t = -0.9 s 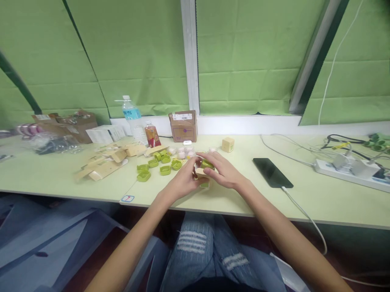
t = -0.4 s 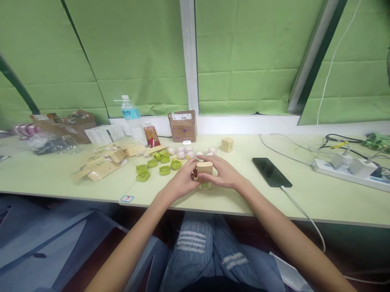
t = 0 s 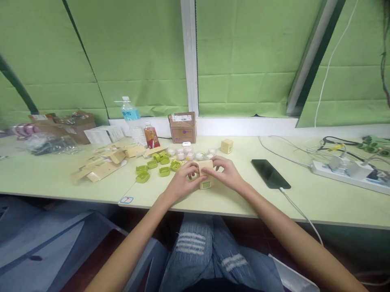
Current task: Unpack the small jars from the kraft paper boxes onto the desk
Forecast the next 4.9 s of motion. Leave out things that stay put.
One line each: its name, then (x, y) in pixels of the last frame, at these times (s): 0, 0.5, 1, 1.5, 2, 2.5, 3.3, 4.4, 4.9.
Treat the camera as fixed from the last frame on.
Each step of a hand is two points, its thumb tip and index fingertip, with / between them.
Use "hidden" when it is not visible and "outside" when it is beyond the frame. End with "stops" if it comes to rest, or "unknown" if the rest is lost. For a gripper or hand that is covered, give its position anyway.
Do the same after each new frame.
small kraft paper box: (206, 174) (205, 175) (205, 175) (205, 175) (205, 175) (205, 175) (206, 174) (226, 132) (231, 149)
left hand: (206, 177)/(199, 179) (210, 178)/(202, 164) (210, 178)/(205, 168) (211, 179)/(205, 168) (211, 180)/(205, 165) (210, 179)/(204, 167) (210, 178)/(205, 170) (208, 183)/(202, 163) (210, 181)/(204, 168)
right hand: (205, 168)/(212, 174) (204, 167)/(201, 164) (204, 167)/(202, 167) (205, 166)/(204, 167) (205, 165)/(205, 165) (205, 164)/(202, 166) (207, 163)/(204, 162) (225, 136)/(230, 125) (232, 154)/(238, 145)

